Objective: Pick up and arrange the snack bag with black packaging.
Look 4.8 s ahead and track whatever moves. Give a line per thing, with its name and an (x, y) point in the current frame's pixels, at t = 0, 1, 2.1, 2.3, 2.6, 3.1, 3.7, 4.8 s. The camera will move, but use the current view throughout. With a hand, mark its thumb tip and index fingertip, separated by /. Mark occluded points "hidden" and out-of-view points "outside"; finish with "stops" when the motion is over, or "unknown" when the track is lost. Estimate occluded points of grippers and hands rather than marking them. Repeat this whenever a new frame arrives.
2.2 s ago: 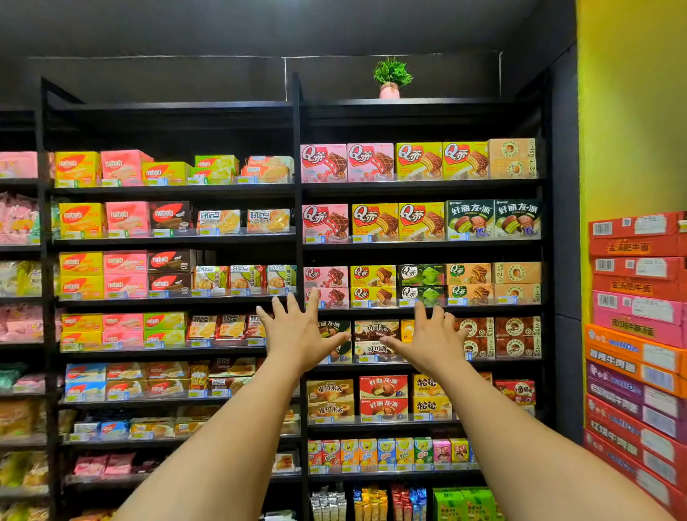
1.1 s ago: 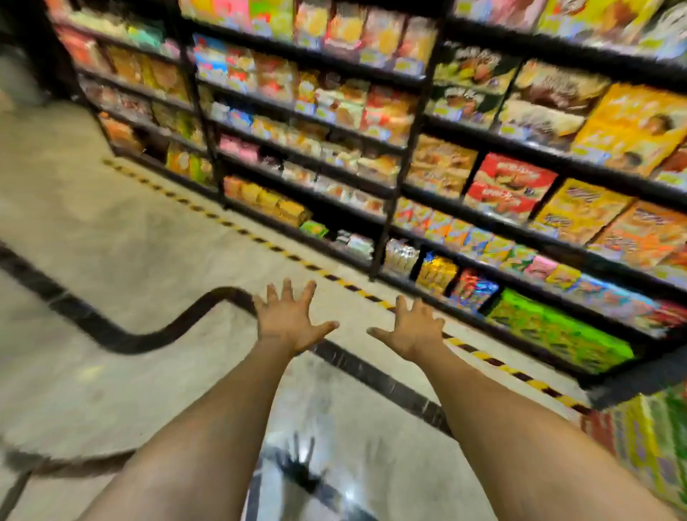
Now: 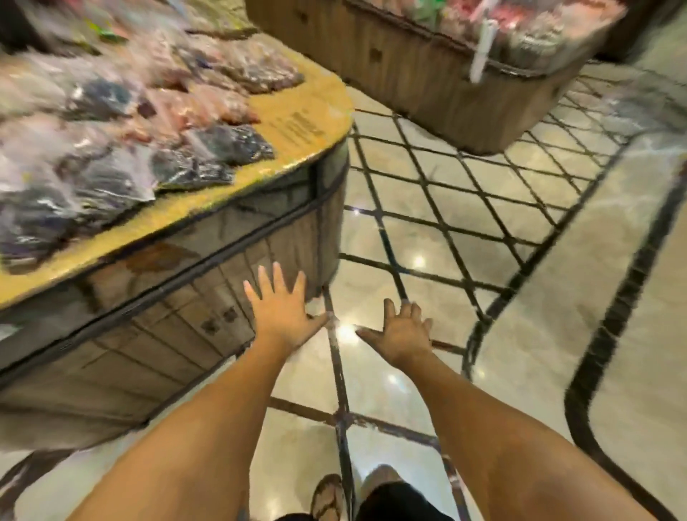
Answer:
clear bag of black dried fruit: (102, 97) (102, 97) (128, 117) (129, 121) (113, 108) (146, 114) (181, 167) outside
pink snack bag with white label: (161, 59) (161, 59) (135, 62) (137, 56) (152, 34) (243, 83) (244, 84) hidden
left hand: (332, 309)/(299, 265) (193, 106)/(134, 94) (141, 93)/(115, 97) (141, 91)/(109, 96) (129, 73)/(101, 73) (132, 34)/(148, 45) (165, 49)/(173, 81) outside
right hand: (360, 326)/(388, 297) (248, 120)/(263, 111) (154, 82)/(147, 51) (151, 70)/(154, 52) (168, 44)/(170, 33) (264, 88)/(248, 81) (263, 96)/(239, 76) outside

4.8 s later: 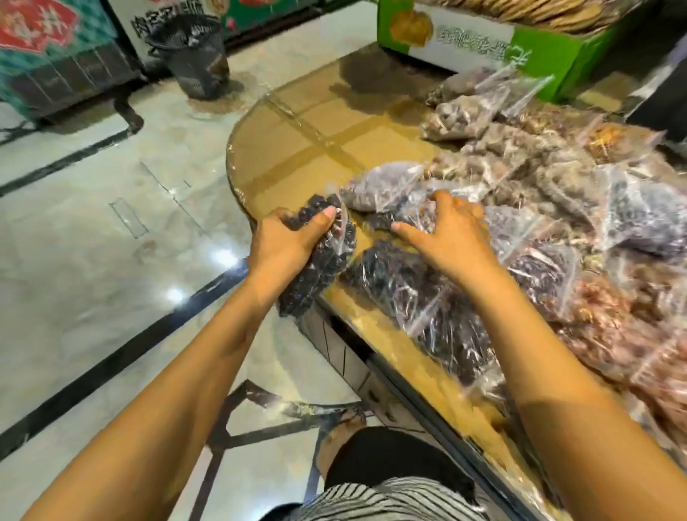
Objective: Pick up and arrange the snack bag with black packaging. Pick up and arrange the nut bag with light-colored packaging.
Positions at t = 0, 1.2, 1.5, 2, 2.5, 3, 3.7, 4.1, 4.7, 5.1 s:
clear bag of black dried fruit: (320, 254) (370, 256) (371, 255) (373, 243) (356, 243) stops
bag of light-colored round nuts: (507, 145) (507, 145) (507, 145) (507, 145) (507, 145) (507, 145) (509, 133) (556, 111) (423, 102) (385, 110)
bag of light-colored round nuts: (660, 172) (660, 172) (660, 172) (660, 172) (660, 172) (660, 172) (645, 160) outside (494, 136) (454, 142)
left hand: (331, 204)/(313, 229) (380, 223)/(380, 221) (343, 258)/(378, 215) (356, 246)/(395, 197) (551, 171)/(572, 113) (619, 151)/(561, 144) (593, 159)/(552, 161) (589, 109)/(542, 104) (411, 50)/(397, 75) (372, 81)/(350, 97)
right hand: (394, 223)/(431, 198) (424, 276)/(458, 285) (411, 271)/(467, 291) (426, 266)/(476, 293) (577, 251)/(627, 281) (673, 203)/outside (620, 169)/(660, 170) outside (526, 110)/(547, 177) (478, 131)/(484, 191)

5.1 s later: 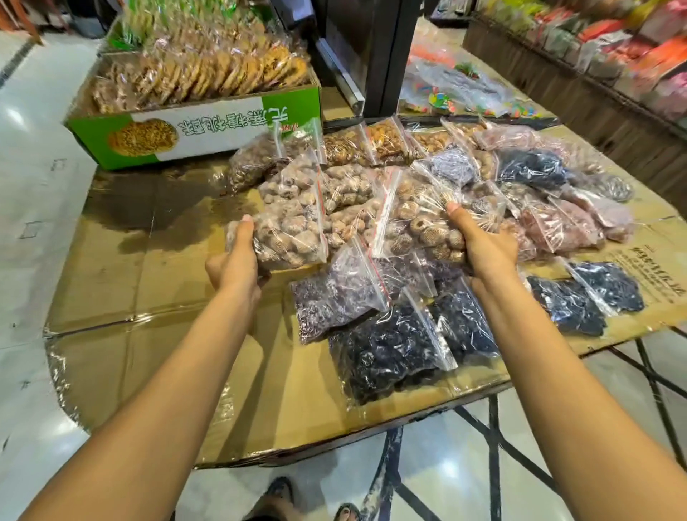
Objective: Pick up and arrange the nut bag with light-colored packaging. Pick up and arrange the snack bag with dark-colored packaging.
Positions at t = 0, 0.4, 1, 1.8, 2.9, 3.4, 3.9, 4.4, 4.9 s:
bag of light-colored round nuts: (284, 231) (311, 224) (236, 217) (289, 231) (314, 233) stops
bag of light-colored round nuts: (421, 218) (393, 223) (308, 228) (258, 190) (251, 197) stops
bag of purple speckled dried fruit: (451, 168) (451, 168) (451, 168) (451, 168) (451, 168) (451, 168) (451, 168) (469, 160) (547, 178)
left hand: (255, 218)/(244, 247) (289, 213)/(278, 236) (269, 216)/(297, 228) (254, 177)/(262, 171) (339, 193)/(310, 154) (536, 242)/(500, 192) (497, 182)/(458, 146) (483, 176)/(451, 149) (587, 189)/(524, 163)
right hand: (445, 202)/(462, 232) (412, 207)/(419, 236) (307, 224)/(308, 237) (296, 231)/(349, 220) (408, 249)/(458, 237) (605, 307)/(653, 292) (586, 214)/(610, 193) (539, 181)/(547, 148) (566, 165)/(554, 152)

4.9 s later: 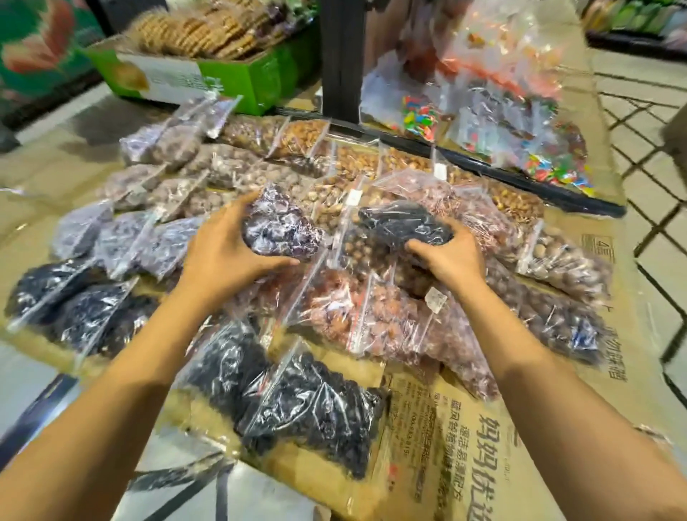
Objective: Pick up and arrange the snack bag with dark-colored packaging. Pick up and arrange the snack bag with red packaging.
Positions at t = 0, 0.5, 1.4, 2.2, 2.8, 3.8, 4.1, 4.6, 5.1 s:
bag of purple speckled dried fruit: (281, 226) (226, 324) (290, 438) (63, 326) outside (73, 227) (51, 217) (54, 227) (54, 227)
clear bag of black dried fruit: (406, 226) (395, 396) (383, 452) (397, 448) stops
left hand: (302, 260)/(258, 193) (247, 378)/(201, 295) outside/(264, 389) outside/(8, 333) outside (22, 242)/(73, 185) outside/(62, 176) (71, 395)/(116, 315) (320, 414)/(334, 330)
right hand: (403, 241)/(433, 223) (396, 455)/(419, 420) (365, 483)/(389, 400) (0, 347)/(65, 330) outside/(18, 198) (101, 230)/(154, 223) (98, 248)/(152, 239) outside outside

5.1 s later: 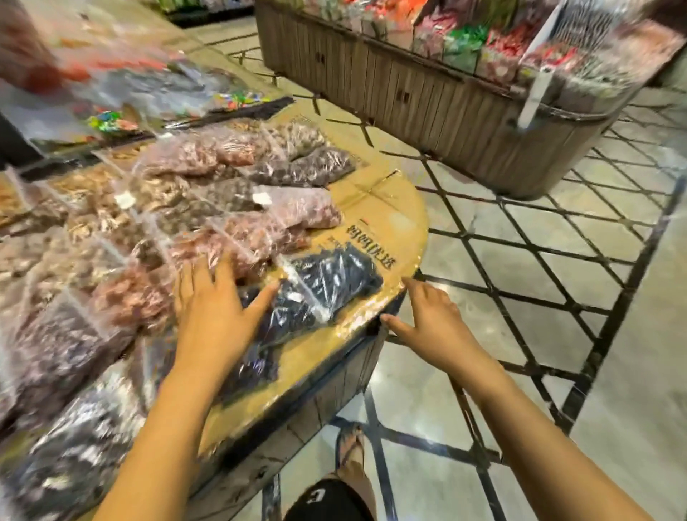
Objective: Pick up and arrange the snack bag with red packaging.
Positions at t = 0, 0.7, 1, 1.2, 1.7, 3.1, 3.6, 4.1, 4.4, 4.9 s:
bag of reddish-pink snacks: (238, 145) (238, 145) (238, 145) (238, 145) (238, 145) (295, 170) (325, 186) (353, 186) (328, 171) (328, 171)
bag of reddish-pink snacks: (180, 154) (180, 154) (180, 154) (180, 154) (180, 154) (218, 152) (274, 114) (338, 184) (347, 185) (356, 177)
left hand: (277, 274)/(227, 241) (350, 164)/(306, 164) (356, 158)/(308, 167) (336, 158)/(291, 169) (277, 132)/(237, 159) (310, 157)/(320, 172) (338, 172)/(342, 195) (355, 167)/(339, 186) (356, 155)/(345, 188) (355, 152)/(340, 184)
right hand: (384, 305)/(405, 267) (428, 157)/(426, 141) (402, 136)/(391, 121) (371, 135)/(356, 121) (289, 117)/(267, 109) (236, 139)/(208, 128) (278, 78)/(262, 105) (329, 151)/(306, 166) (349, 166)/(323, 175) (348, 152)/(320, 171)

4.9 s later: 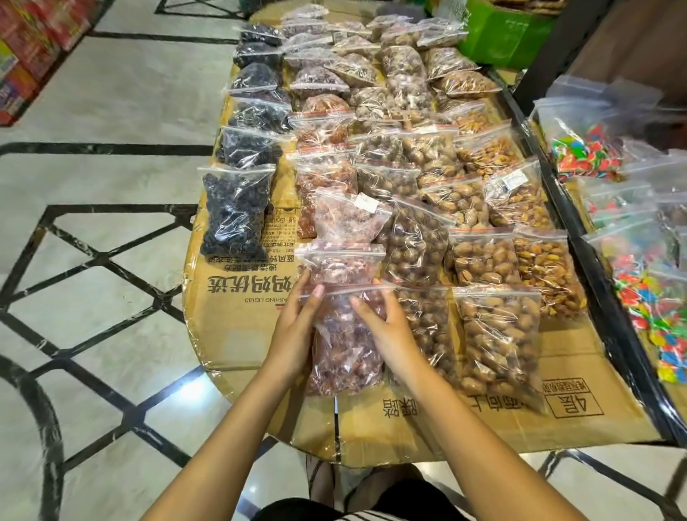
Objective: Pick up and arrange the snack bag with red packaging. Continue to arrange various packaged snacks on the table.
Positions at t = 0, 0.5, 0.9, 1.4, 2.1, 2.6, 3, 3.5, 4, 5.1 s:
pink snack bag with white label: (350, 218) (349, 218) (332, 214) stops
clear bag of black dried fruit: (236, 213) (236, 213) (236, 213) (236, 213) (236, 213) (236, 213) (236, 213) (235, 197) (217, 196) (236, 210)
left hand: (327, 285)/(315, 265) (314, 203)/(334, 212) (305, 212)/(313, 204) (339, 268)/(307, 254) (347, 325)/(334, 306) (311, 308)/(292, 284) (203, 211)/(189, 204) (210, 187)/(214, 179) (271, 215)/(269, 195) (236, 158)/(225, 140)
right hand: (348, 295)/(365, 276) (378, 206)/(374, 219) (348, 216)/(358, 207) (350, 269)/(379, 247) (352, 329)/(381, 302) (368, 304)/(396, 277) (242, 216)/(275, 201) (236, 193)/(273, 187) (338, 195)/(350, 202) (246, 168)/(272, 162)

